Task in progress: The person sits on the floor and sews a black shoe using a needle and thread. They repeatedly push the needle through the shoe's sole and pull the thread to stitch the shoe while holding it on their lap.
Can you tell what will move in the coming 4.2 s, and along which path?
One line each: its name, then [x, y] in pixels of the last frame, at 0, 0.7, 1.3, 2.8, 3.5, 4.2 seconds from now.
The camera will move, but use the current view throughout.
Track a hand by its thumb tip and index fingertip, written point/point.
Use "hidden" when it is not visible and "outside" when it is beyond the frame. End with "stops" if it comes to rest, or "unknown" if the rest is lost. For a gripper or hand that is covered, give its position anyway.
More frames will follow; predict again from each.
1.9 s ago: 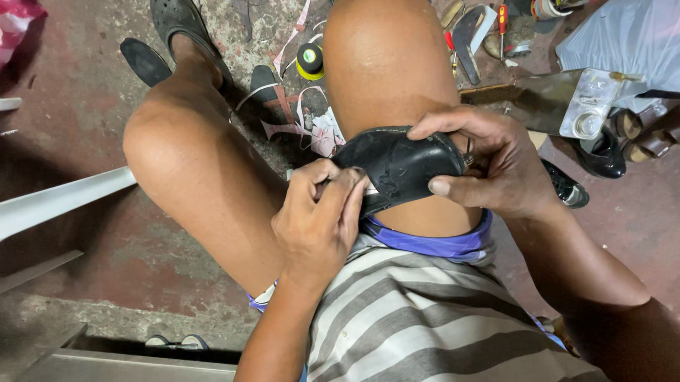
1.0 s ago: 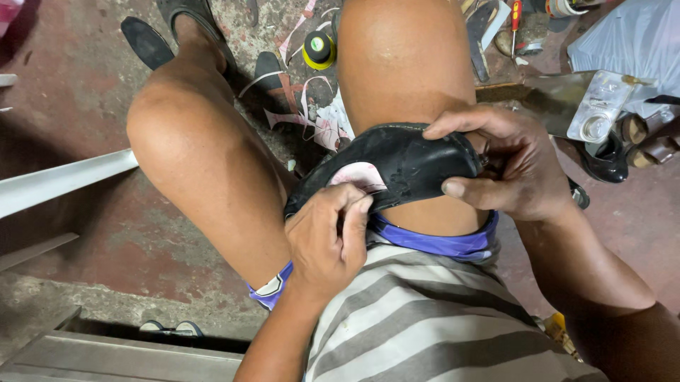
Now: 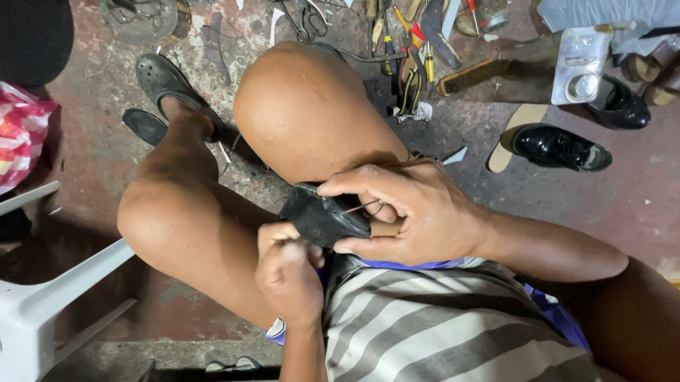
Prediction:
black flat shoe with pink insole: [321, 216] [321, 219] [326, 218] [310, 271] [299, 270] [289, 266]
sewing awl with wooden handle: [378, 203] [375, 207] [414, 210] hidden [262, 321] [301, 298]
black thread: hidden hidden hidden hidden [384, 199] [361, 207]
left hand: [281, 242]/[296, 246] [330, 234]/[321, 248] [327, 233]/[313, 257] [243, 306]/[279, 260] [258, 302]/[299, 248] [288, 322]/[292, 231]
right hand: [345, 249]/[325, 187] [343, 235]/[325, 193] [406, 199]/[406, 210] [406, 198]/[364, 183] [292, 317]/[255, 320] [342, 289]/[291, 301]

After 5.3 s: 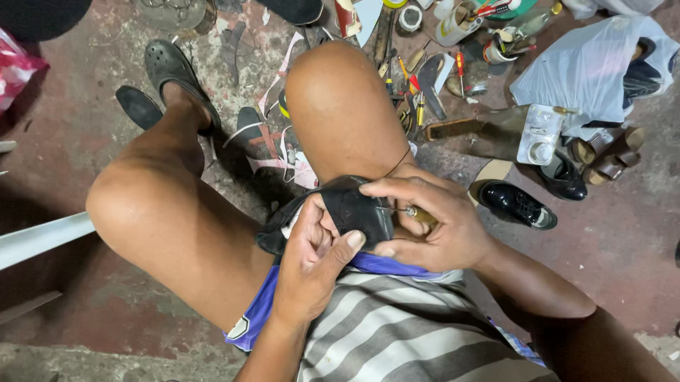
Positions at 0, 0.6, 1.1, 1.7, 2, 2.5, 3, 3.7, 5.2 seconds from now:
black flat shoe with pink insole: [338, 212] [340, 203] [337, 198] [310, 238] [286, 262] [284, 260] [299, 247] [333, 225] [325, 225]
sewing awl with wooden handle: [412, 212] [406, 203] [398, 199] [364, 211] [295, 285] [266, 297] [304, 272] [354, 243] [385, 256]
black thread: [397, 164] hidden hidden hidden [396, 183] [393, 184] [396, 187] [394, 180] [382, 180]
left hand: [360, 235]/[354, 200] [357, 223]/[348, 202] [359, 206]/[343, 198] [294, 282]/[310, 210] [218, 290]/[277, 234] [229, 297]/[284, 224] [268, 279]/[306, 217] [332, 248]/[343, 205] [374, 257]/[366, 244]
right hand: [377, 249]/[370, 189] [378, 237]/[370, 183] [374, 226]/[375, 179] [375, 219]/[350, 206] [327, 282]/[295, 271] [313, 305]/[266, 292] [367, 304]/[311, 267] [384, 248]/[363, 239] [412, 265]/[394, 248]

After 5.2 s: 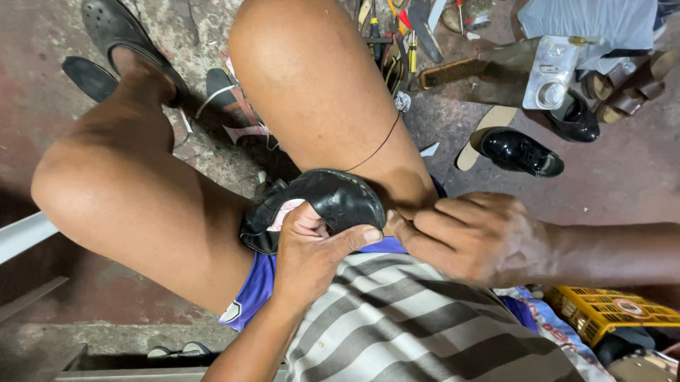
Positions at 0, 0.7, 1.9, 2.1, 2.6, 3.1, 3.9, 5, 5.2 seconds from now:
black flat shoe with pink insole: [319, 204] [318, 200] [319, 200] [320, 198] [318, 198] [318, 198] [346, 199] [355, 193] [353, 204]
sewing awl with wooden handle: [389, 231] [389, 223] hidden hidden hidden [390, 218] [442, 189] [445, 188] [449, 202]
black thread: [380, 145] [389, 149] [384, 148] [387, 145] [389, 144] [391, 146] [215, 249] [393, 140] [402, 144]
left hand: [377, 235]/[368, 221] [373, 231]/[361, 219] [380, 231]/[374, 218] [381, 226]/[374, 216] [377, 224]/[367, 215] [377, 223]/[366, 214] [179, 282]/[174, 276] [334, 216]/[319, 205] [308, 262]/[300, 254]
right hand: [419, 238]/[399, 221] [401, 228]/[397, 230] [436, 232]/[418, 223] [428, 224]/[414, 217] [405, 212]/[401, 203] [408, 215]/[414, 214] [448, 195]/[442, 188] [453, 200]/[443, 189] [458, 209]/[436, 197]

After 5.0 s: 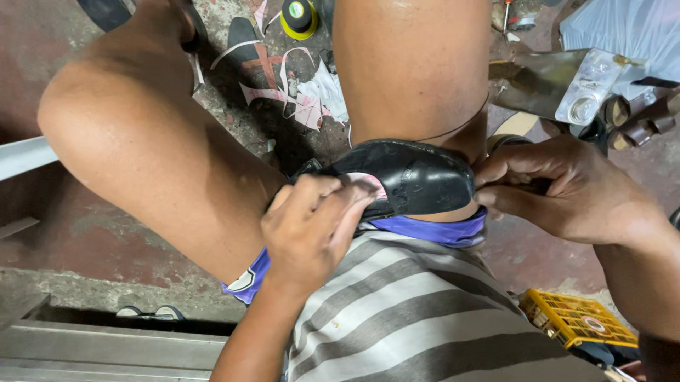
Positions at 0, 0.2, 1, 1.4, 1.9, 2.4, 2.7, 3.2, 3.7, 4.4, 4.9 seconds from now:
black flat shoe with pink insole: [391, 178] [382, 190] [361, 184] [360, 183] [358, 184] [368, 188] [361, 181] [357, 178] [358, 179] [366, 185] [361, 181]
sewing awl with wooden handle: [480, 189] [486, 203] [465, 206] [450, 205] [445, 209] [461, 202] hidden hidden hidden hidden [454, 200]
black thread: [452, 129] [459, 134] [437, 136] [436, 134] [436, 140] [442, 140] [438, 131] stops
left hand: [367, 199]/[357, 185] [336, 243]/[329, 233] [371, 203]/[369, 218] [378, 207]/[365, 230] [375, 210]/[366, 233] [380, 211]/[370, 236] [380, 208]/[365, 234] [381, 201]/[369, 226] [379, 204]/[365, 231] [374, 206]/[366, 227] [371, 198]/[367, 218]
right hand: [487, 202]/[477, 190] [493, 212]/[474, 196] [487, 216]/[469, 200] [508, 243]/[462, 207] [518, 257]/[466, 220] [493, 219]/[464, 195] [513, 244]/[479, 214] [492, 229]/[461, 205] [482, 221]/[447, 199] [469, 225]/[463, 206] [441, 222]/[489, 204]

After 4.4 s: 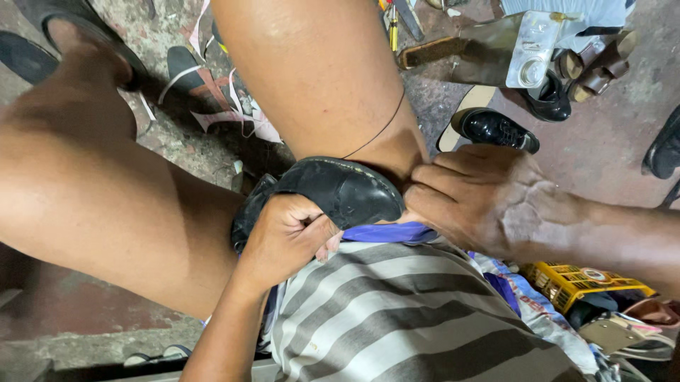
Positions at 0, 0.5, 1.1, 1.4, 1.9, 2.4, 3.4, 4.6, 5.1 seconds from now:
black flat shoe with pink insole: [327, 195] [322, 193] [317, 198] [320, 194] [322, 202] [337, 208] stops
sewing awl with wooden handle: hidden [405, 196] hidden hidden hidden [436, 199] hidden hidden hidden
black thread: [382, 129] [373, 129] [368, 128] [367, 127] [406, 192] [419, 196] [365, 116] [431, 193] [391, 184]
left hand: [337, 216]/[334, 238] [329, 210]/[332, 229] [325, 219]/[325, 213] [314, 219]/[316, 202] [295, 236]/[293, 207] [413, 237]/[413, 207] [299, 236]/[287, 207] [435, 254]/[424, 168] [443, 237]/[408, 153]
right hand: [426, 216]/[415, 200] [396, 221]/[439, 192] [408, 227]/[404, 207] [403, 215]/[411, 185] [449, 181]/[469, 156] [436, 219]/[454, 191] [373, 221]/[374, 208] unknown

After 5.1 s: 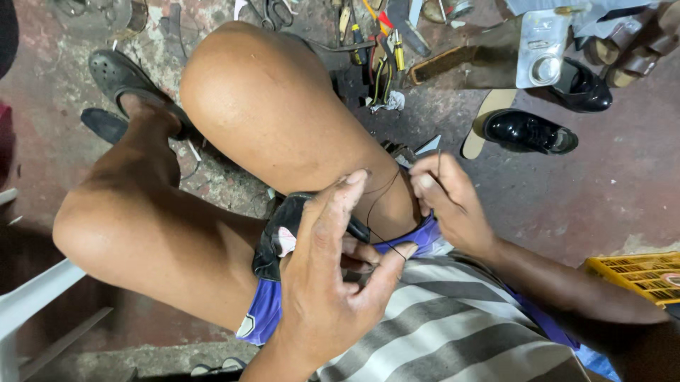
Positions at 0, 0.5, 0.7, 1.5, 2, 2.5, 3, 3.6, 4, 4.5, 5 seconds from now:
black flat shoe with pink insole: [289, 228] [289, 228] [289, 228] [299, 214] [283, 219] [289, 210] [289, 205] [289, 201] [292, 206] [303, 213] [289, 204]
sewing awl with wooden handle: hidden hidden [437, 226] [381, 183] [369, 180] [371, 179] [367, 193] [338, 191] [376, 166] [345, 156] [345, 159]
black thread: [377, 202] [384, 195] [354, 216] [284, 263] [254, 284] [205, 304] [206, 296] [219, 284] [263, 222] [344, 110] [341, 117]
left hand: [404, 248]/[349, 178] [409, 241]/[346, 167] [351, 264]/[348, 234] [300, 239]/[280, 266] [210, 309]/[216, 336] [297, 236]/[272, 233] [296, 228]/[289, 241] [292, 223]/[293, 245] [258, 234]/[276, 220] [316, 226]/[301, 245] [287, 250]/[300, 222]
right hand: [426, 183]/[417, 186] [435, 218]/[416, 190] [434, 246]/[403, 196] [352, 227]/[331, 178] [344, 219]/[324, 176] [349, 213]/[330, 164] [355, 230]/[334, 138] [318, 238]/[300, 166] [348, 189]/[360, 184] [332, 166]/[354, 186] [325, 171]/[344, 193]

